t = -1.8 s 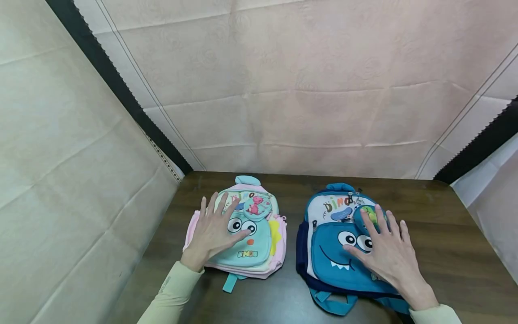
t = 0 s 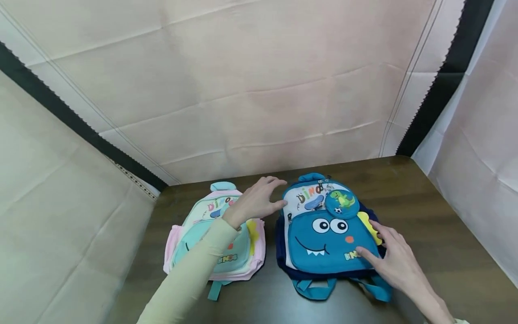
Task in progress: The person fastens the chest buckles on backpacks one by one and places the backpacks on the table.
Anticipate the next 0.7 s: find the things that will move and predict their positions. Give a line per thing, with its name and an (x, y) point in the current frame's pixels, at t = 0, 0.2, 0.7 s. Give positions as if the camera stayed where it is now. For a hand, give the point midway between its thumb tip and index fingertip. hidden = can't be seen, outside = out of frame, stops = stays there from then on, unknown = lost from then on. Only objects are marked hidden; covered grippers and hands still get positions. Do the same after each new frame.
left hand: (285, 193) (296, 191) (327, 187)
right hand: (361, 235) (367, 242) (375, 250)

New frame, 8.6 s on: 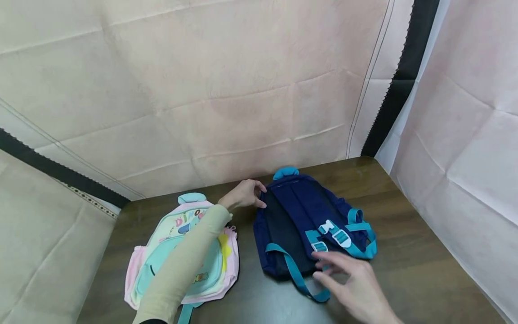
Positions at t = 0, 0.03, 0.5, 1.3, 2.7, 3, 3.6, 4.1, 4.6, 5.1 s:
left hand: (265, 199) (265, 200) (263, 203) (262, 204) (316, 241) (314, 245) (311, 244) (315, 233) (308, 223) (305, 233)
right hand: (310, 265) (314, 261) (339, 233) (342, 240) (318, 234) (318, 232) (317, 234) (321, 228) (320, 230) (317, 234)

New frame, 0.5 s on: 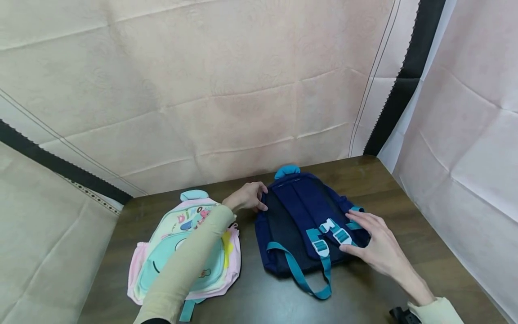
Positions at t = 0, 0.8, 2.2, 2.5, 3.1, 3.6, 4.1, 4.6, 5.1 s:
left hand: (265, 201) (264, 202) (318, 239) (316, 243) (313, 242) (317, 231) (310, 221) (307, 231) (304, 236)
right hand: (341, 231) (344, 238) (320, 232) (320, 230) (319, 232) (323, 226) (322, 228) (319, 233) (320, 235)

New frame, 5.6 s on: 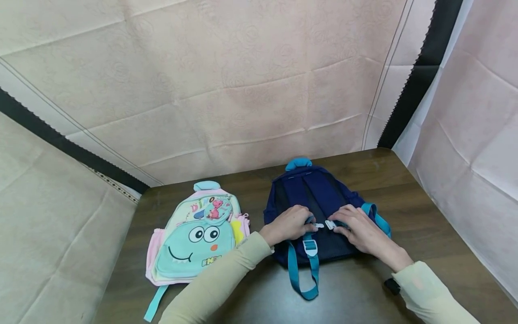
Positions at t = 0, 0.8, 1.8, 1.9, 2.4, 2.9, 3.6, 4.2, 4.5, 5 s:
left hand: (314, 228) (315, 227) (314, 222) (314, 222) (316, 220) (318, 219) (318, 227) (295, 215) (274, 207) (236, 194)
right hand: (330, 226) (332, 221) (331, 218) (331, 218) (330, 216) (329, 217) (326, 222) (322, 224) (311, 223) (264, 254)

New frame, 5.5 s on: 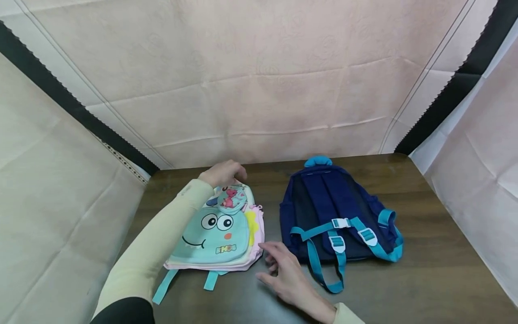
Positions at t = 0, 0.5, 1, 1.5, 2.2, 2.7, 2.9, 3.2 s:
pink and mint dinosaur backpack: (215, 225) (215, 225) (216, 226) (216, 228) (219, 224) (226, 220) (229, 215) (235, 211)
left hand: (240, 182) (243, 185) (242, 188) (241, 186) (238, 173) (236, 163) (234, 157) (228, 148)
right hand: (256, 260) (251, 249) (250, 248) (254, 249) (259, 241) (268, 232) (270, 226) (271, 218)

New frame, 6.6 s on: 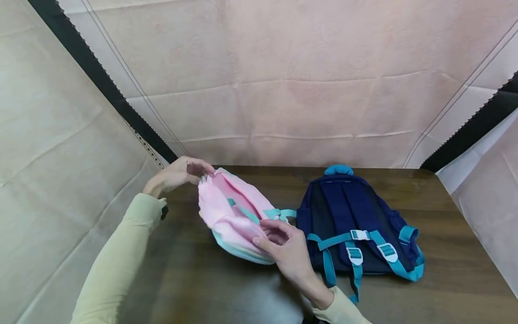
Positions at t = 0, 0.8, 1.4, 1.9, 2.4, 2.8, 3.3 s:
pink and mint dinosaur backpack: (240, 216) (238, 232) (239, 230) stops
left hand: (207, 178) (213, 197) (215, 198) (220, 195) (229, 197) (252, 227) (245, 232)
right hand: (254, 231) (267, 238) (277, 240) (278, 247) (278, 242) (272, 228) (257, 234)

